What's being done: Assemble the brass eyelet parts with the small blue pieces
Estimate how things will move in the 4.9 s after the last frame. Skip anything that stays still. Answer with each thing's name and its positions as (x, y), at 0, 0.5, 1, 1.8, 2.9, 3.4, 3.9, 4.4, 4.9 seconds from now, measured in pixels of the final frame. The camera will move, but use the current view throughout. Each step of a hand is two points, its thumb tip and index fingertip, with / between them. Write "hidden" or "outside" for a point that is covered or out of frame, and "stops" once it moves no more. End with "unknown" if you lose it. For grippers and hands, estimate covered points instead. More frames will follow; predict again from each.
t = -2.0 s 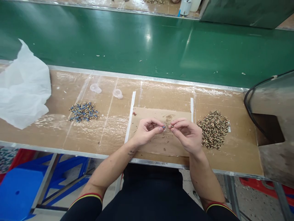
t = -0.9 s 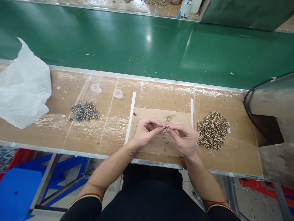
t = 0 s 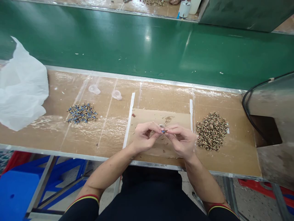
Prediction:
small blue piece: (163, 131) (164, 129) (166, 131) (165, 136) (97, 116) (98, 110) stops
brass eyelet part: (165, 131) (166, 129) (168, 131) (167, 136) (100, 115) (101, 111) stops
small blue piece: hidden hidden hidden hidden (138, 144) (138, 144) (140, 143) (155, 121) (150, 120)
thin wooden stick: hidden hidden hidden hidden hidden hidden (169, 128) (165, 128) (162, 129)
left hand: (163, 132)/(162, 136) (165, 131)/(162, 129) (166, 132)/(168, 131) (165, 137)/(167, 137) (97, 116)/(93, 123) (123, 132)/(128, 132) (137, 140)/(139, 142) (155, 122)/(155, 122) (151, 117)/(149, 116)
right hand: (165, 133)/(164, 134) (168, 130)/(164, 130) (168, 130)/(166, 130) (166, 137)/(164, 137) (182, 133)/(184, 133) (182, 128)/(179, 128) (172, 128)/(169, 127) (166, 126)/(164, 127) (161, 128)/(161, 130)

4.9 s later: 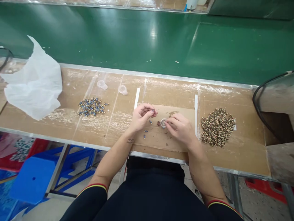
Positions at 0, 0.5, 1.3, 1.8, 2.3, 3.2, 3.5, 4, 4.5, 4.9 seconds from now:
small blue piece: (154, 113) (156, 113) (164, 120) (164, 121) (163, 120) (160, 115) (160, 115) (162, 118) (163, 121) (165, 122)
brass eyelet part: hidden hidden hidden hidden hidden hidden hidden hidden (210, 114) (180, 119)
thin wooden stick: (165, 123) (165, 123) (174, 122) (173, 122) (178, 121) hidden hidden hidden hidden hidden
left hand: (155, 111)/(154, 110) (158, 113)/(154, 113) (163, 120)/(165, 121) (164, 121)/(165, 122) (162, 119)/(163, 121) (159, 114)/(159, 116) (161, 116)/(159, 115) (162, 119)/(162, 119) (163, 121)/(162, 121) (166, 123)/(165, 122)
right hand: (165, 121)/(164, 124) (165, 122)/(165, 125) (180, 121)/(180, 125) (177, 120)/(177, 124) (184, 120)/(183, 124) (207, 117)/(205, 116) (201, 117)/(202, 118) (203, 115)/(202, 114) (210, 113)/(210, 112) (180, 121)/(176, 118)

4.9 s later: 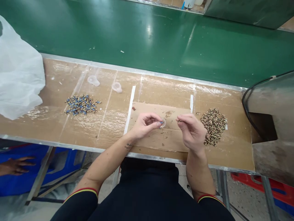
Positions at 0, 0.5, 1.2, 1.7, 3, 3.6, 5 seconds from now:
small blue piece: (162, 123) (164, 125) (164, 124) (163, 125) (164, 128) (164, 126) (147, 110)
brass eyelet part: (177, 120) (167, 124) (166, 124) (166, 124) (165, 127) (166, 125) (161, 124)
left hand: (163, 124)/(161, 123) (164, 125)/(165, 124) (165, 125)/(166, 124) (164, 125)/(165, 120) (163, 127)/(165, 128) (163, 126)/(165, 126) (148, 111)/(148, 110)
right hand: (177, 121)/(174, 118) (167, 125)/(164, 123) (166, 125)/(163, 124) (166, 125)/(163, 124) (165, 128)/(162, 130) (166, 128)/(167, 119) (164, 123)/(165, 125)

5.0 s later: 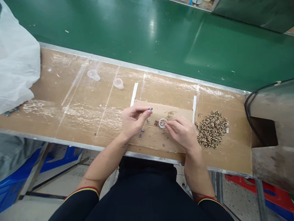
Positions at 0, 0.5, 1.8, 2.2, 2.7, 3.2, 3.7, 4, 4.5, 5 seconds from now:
small blue piece: (151, 109) (151, 109) (151, 110) (151, 110) (151, 110) (151, 110) (150, 109) (147, 106) (143, 104) (151, 110)
brass eyelet part: (163, 124) (163, 124) (163, 124) (163, 123) (164, 119) (163, 117) (159, 117) stops
left hand: (152, 111)/(151, 109) (152, 111)/(151, 110) (152, 111)/(151, 110) (152, 111)/(151, 110) (152, 111)/(151, 110) (152, 111)/(151, 110) (151, 111)/(150, 110) (148, 108)/(147, 107) (144, 105)/(142, 105) (152, 112)/(149, 110)
right hand: (166, 123)/(167, 126) (166, 122)/(167, 126) (167, 122)/(169, 128) (168, 123)/(168, 127) (170, 123)/(169, 127) (172, 121)/(171, 125) (174, 123)/(173, 127) (167, 124)/(167, 127) (170, 126)/(167, 126) (228, 123)/(223, 127)

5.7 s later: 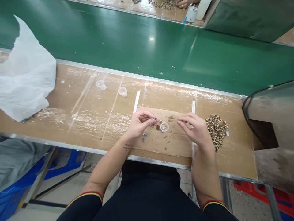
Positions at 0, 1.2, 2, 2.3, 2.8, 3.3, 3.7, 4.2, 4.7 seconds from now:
small blue piece: (155, 119) (160, 123) (165, 127) (166, 130) (165, 133) (166, 133) (165, 129) stops
left hand: (157, 120)/(153, 119) (161, 124)/(157, 123) (166, 129)/(161, 125) (166, 131)/(162, 130) (166, 133)/(164, 134) (166, 133)/(165, 136) (164, 131)/(162, 131) (165, 129)/(165, 131) (165, 130)/(167, 129)
right hand: (178, 121)/(176, 121) (200, 116)/(199, 115) (167, 129)/(171, 128) (167, 130)/(175, 135) (168, 133)/(173, 140) (166, 133)/(174, 138) (167, 133)/(165, 127) (169, 129)/(164, 129) (168, 130)/(165, 130)

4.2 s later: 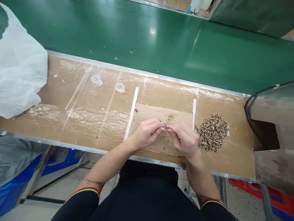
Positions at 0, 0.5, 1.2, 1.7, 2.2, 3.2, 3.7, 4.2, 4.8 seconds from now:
small blue piece: (165, 128) (165, 129) (166, 131) (166, 132) (162, 126) (154, 113) (157, 116) stops
brass eyelet part: (168, 128) (168, 129) (168, 130) (168, 131) (167, 137) (164, 147) stops
left hand: (165, 130)/(165, 130) (165, 130)/(167, 129) (163, 130)/(166, 131) (163, 131)/(166, 132) (162, 127)/(160, 131) (156, 115)/(154, 114) (159, 117)/(155, 116) stops
right hand: (168, 129)/(164, 129) (168, 130)/(164, 130) (167, 131)/(164, 135) (167, 132)/(165, 136) (170, 128)/(169, 123) (174, 126)/(173, 125) (168, 126)/(166, 128) stops

